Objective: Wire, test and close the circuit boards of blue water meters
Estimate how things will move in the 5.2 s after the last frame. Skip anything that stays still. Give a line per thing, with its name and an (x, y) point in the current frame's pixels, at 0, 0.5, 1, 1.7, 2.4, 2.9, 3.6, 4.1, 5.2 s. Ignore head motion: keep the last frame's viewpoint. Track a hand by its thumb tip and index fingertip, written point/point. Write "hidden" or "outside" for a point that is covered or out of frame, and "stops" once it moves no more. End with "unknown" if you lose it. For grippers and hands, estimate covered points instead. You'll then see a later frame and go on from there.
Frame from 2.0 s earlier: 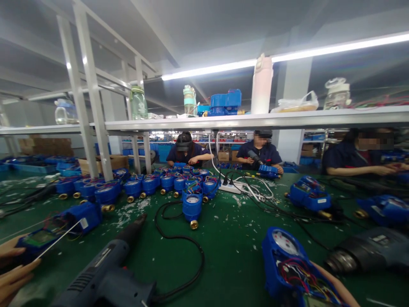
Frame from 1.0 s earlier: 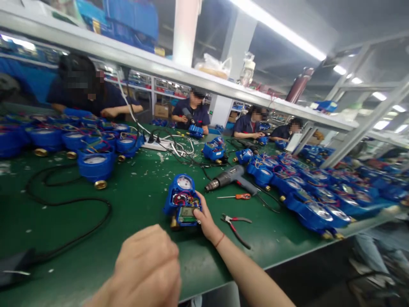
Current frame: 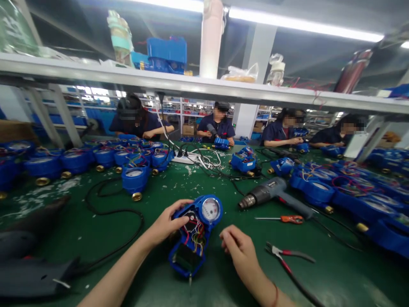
blue water meter: (197, 230) (198, 230) (201, 231) (202, 231) (205, 229) (206, 224) stops
LCD circuit board in blue holder: (187, 260) (183, 257) (193, 264) (191, 268) (192, 265) (193, 263) (199, 260) (204, 263) (206, 264)
left hand: (189, 217)/(190, 204) (189, 214)/(187, 206) (181, 272)/(182, 258) (177, 266)/(181, 241) (183, 270)/(179, 269) (189, 259)/(191, 241) (197, 252)/(189, 254) (203, 259)/(197, 250) (201, 252)/(195, 252)
right hand: (221, 231)/(219, 242) (220, 209)/(218, 200) (220, 217)/(221, 208) (219, 216)/(225, 220) (196, 275)/(197, 265) (202, 257)/(203, 257) (209, 255)/(204, 254) (207, 250)/(207, 249) (209, 249)/(212, 252)

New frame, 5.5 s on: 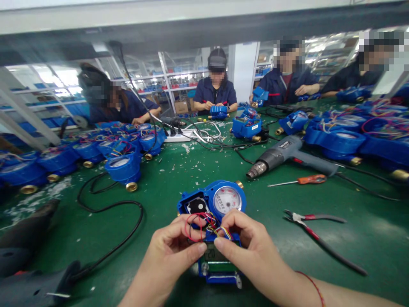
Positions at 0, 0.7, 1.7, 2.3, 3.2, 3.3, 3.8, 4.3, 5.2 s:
blue water meter: (212, 206) (212, 205) (209, 205) (207, 205) (204, 206) (204, 206) (204, 207) (204, 213) (205, 216)
LCD circuit board in blue holder: (217, 262) (219, 263) (234, 264) (207, 259) (221, 221) (220, 222) (221, 226) (226, 225) (225, 221)
left hand: (208, 244)/(202, 247) (208, 241)/(201, 240) (225, 290)/(217, 238) (195, 229)/(195, 232) (200, 238)/(194, 222) (198, 237)/(193, 223) (194, 229)/(186, 221) (192, 230)/(191, 223) (187, 221)/(192, 222)
right hand: (218, 239)/(224, 240) (218, 240)/(225, 245) (224, 225)/(237, 227) (221, 272)/(215, 232) (222, 210)/(217, 221) (221, 210)/(216, 224) (220, 214)/(222, 241) (222, 214)/(216, 237) (223, 215)/(227, 237)

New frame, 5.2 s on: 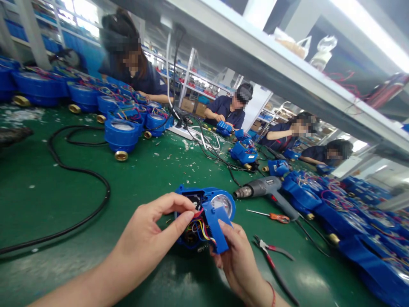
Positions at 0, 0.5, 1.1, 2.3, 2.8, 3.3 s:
LCD circuit board in blue holder: (217, 225) (212, 234) (205, 239) (213, 231) (209, 236) (214, 231)
left hand: (192, 210)/(197, 213) (191, 211)/(202, 213) (189, 214)/(195, 220) (184, 197)/(183, 193) (192, 235)/(193, 248) (192, 223)/(195, 222)
right hand: (219, 218)/(211, 240) (211, 227)/(200, 245) (205, 234)/(199, 254) (213, 229)/(204, 240) (209, 232)/(204, 242) (210, 231)/(199, 237)

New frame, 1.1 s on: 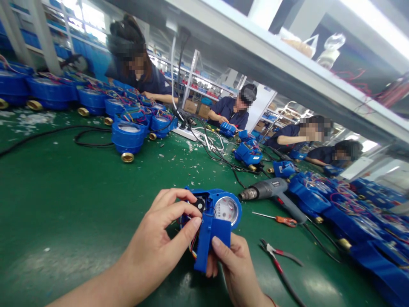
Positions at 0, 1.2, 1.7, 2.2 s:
LCD circuit board in blue holder: (212, 241) (220, 234) (216, 239) (221, 234)
left hand: (195, 216)/(202, 223) (190, 199)/(188, 195) (199, 238)/(200, 251) (198, 226)/(202, 224)
right hand: (212, 237)/(205, 257) (220, 232)/(210, 243) (216, 234)/(210, 244) (216, 233)/(205, 240)

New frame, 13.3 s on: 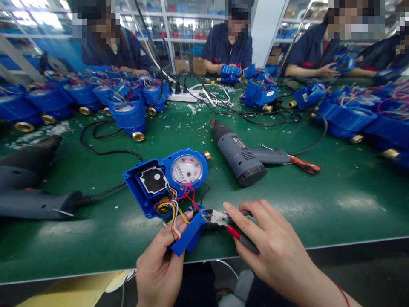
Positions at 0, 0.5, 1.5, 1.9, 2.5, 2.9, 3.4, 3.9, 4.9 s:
LCD circuit board in blue holder: (190, 234) (190, 236) (167, 247) (155, 261) (215, 235) (217, 227) (208, 227) (207, 230) (217, 226)
red-handled cutting pliers: (230, 225) (228, 225) (305, 208) (326, 196) stops
left hand: (184, 235)/(189, 230) (186, 237)/(190, 230) (146, 237)/(148, 219) (133, 235)/(156, 223) (206, 306)/(202, 229) (180, 255)/(189, 249) (183, 230)/(187, 218) (177, 231)/(182, 226) (177, 223)/(186, 223)
right hand: (239, 230)/(224, 207) (237, 230)/(223, 210) (299, 216)/(299, 199) (306, 208)/(303, 202) (202, 254)/(206, 203) (234, 210)/(208, 218) (227, 219)/(218, 215) (224, 221)/(208, 224) (234, 204)/(223, 214)

